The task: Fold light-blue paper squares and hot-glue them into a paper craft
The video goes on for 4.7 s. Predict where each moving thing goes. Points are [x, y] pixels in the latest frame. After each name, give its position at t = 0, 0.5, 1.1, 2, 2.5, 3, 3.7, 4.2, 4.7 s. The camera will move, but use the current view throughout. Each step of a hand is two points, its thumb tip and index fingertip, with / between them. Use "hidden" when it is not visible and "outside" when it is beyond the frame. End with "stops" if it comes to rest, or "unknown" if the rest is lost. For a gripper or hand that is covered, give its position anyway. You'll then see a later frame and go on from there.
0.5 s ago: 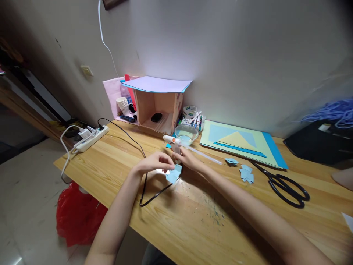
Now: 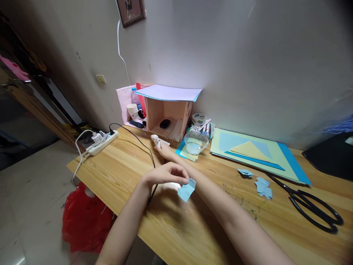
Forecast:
white hot glue gun: [170, 145] [159, 141] stops
folded light-blue paper piece: [186, 190] [187, 176] [209, 180] [226, 176] [226, 176] stops
left hand: [189, 184]/[187, 185] [189, 171]/[187, 174] [206, 173]/[204, 175] [225, 175]/[219, 172] [222, 172]/[221, 172] [223, 172]/[221, 173] [226, 176]/[220, 172] [227, 177]/[221, 172] [230, 183]/[226, 174]

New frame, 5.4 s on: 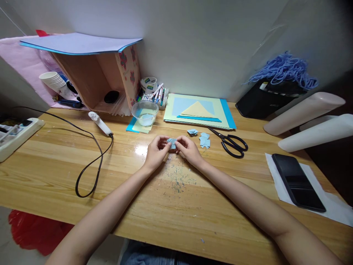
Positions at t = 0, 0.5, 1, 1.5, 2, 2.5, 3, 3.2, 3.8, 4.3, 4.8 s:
left hand: [171, 144]/[169, 140] [171, 142]/[170, 139] [171, 143]/[170, 147] stops

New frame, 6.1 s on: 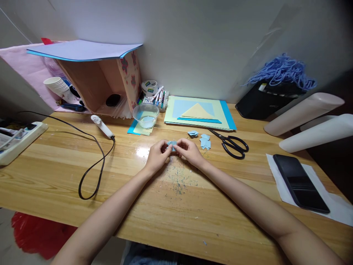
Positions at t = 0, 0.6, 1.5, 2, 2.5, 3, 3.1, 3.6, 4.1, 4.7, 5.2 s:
folded light-blue paper piece: [172, 146] [172, 148] [170, 143] [179, 136] [176, 140] stops
folded light-blue paper piece: [192, 134] [192, 134] [192, 134] [192, 134] [192, 134] [187, 131] [185, 130] [179, 127] [179, 127] [175, 131] [176, 127]
left hand: [172, 146]/[170, 150] [173, 148]/[170, 152] [171, 144]/[169, 151] [167, 141]/[171, 145] [167, 141]/[171, 147] [167, 141]/[171, 146] [167, 141]/[171, 146] [166, 143]/[169, 142] stops
right hand: [174, 147]/[177, 148] [174, 146]/[177, 148] [175, 145]/[177, 146] [184, 139]/[183, 140] [205, 138]/[198, 135] [194, 137]/[189, 137] [193, 138]/[187, 133] [185, 140]/[180, 129] [184, 136]/[180, 124] [179, 141]/[174, 138] [180, 138]/[175, 132]

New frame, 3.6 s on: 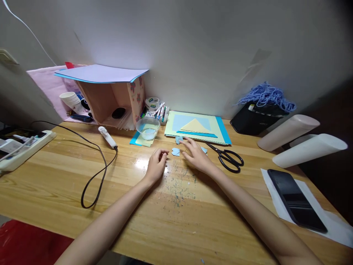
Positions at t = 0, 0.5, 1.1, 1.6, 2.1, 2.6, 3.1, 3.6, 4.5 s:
white hot glue gun: [107, 136] [107, 136] [107, 136] [107, 136] [107, 136] [107, 136] [107, 136] [125, 143] [154, 155]
folded light-blue paper piece: [179, 140] [178, 140] [175, 143] [176, 140] [171, 154] [162, 152] [80, 152] [103, 144] [137, 155]
left hand: [166, 154]/[169, 153] [166, 155]/[169, 155] [166, 155]/[169, 155] [166, 155]/[169, 155] [167, 155]/[169, 148] [160, 150]/[162, 149] [73, 152]/[76, 150] [99, 142]/[101, 144] [135, 154]/[134, 155]
right hand: [184, 152]/[179, 142] [183, 148]/[179, 137] [178, 153]/[174, 150] [179, 150]/[175, 144] [176, 153]/[172, 158] [175, 155]/[171, 159] [114, 152]/[119, 144] [124, 151]/[124, 150] [154, 164]/[154, 165]

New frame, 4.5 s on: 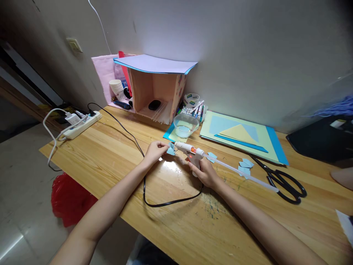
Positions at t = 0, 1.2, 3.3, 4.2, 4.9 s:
white hot glue gun: [191, 153] [190, 154] [145, 129] stops
folded light-blue paper piece: [171, 149] [170, 151] [177, 171] [196, 148] [207, 166]
left hand: [169, 147]/[168, 149] [169, 149]/[168, 150] [175, 162]/[174, 163] [195, 142]/[191, 144] [208, 162]/[204, 162]
right hand: [189, 163]/[187, 164] [188, 164]/[186, 163] [143, 138]/[144, 134] [178, 153]/[174, 154] [214, 166]/[212, 165]

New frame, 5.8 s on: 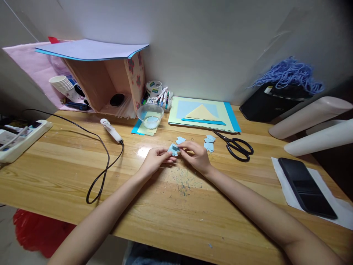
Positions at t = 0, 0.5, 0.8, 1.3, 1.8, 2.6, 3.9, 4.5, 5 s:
right hand: [182, 151]/[177, 148] [182, 152]/[175, 149] [181, 152]/[175, 150] [178, 152]/[179, 149] [178, 150]/[180, 150] [175, 153]/[180, 155] [175, 156]/[178, 157] [175, 154]/[179, 158] [175, 158]/[179, 160]

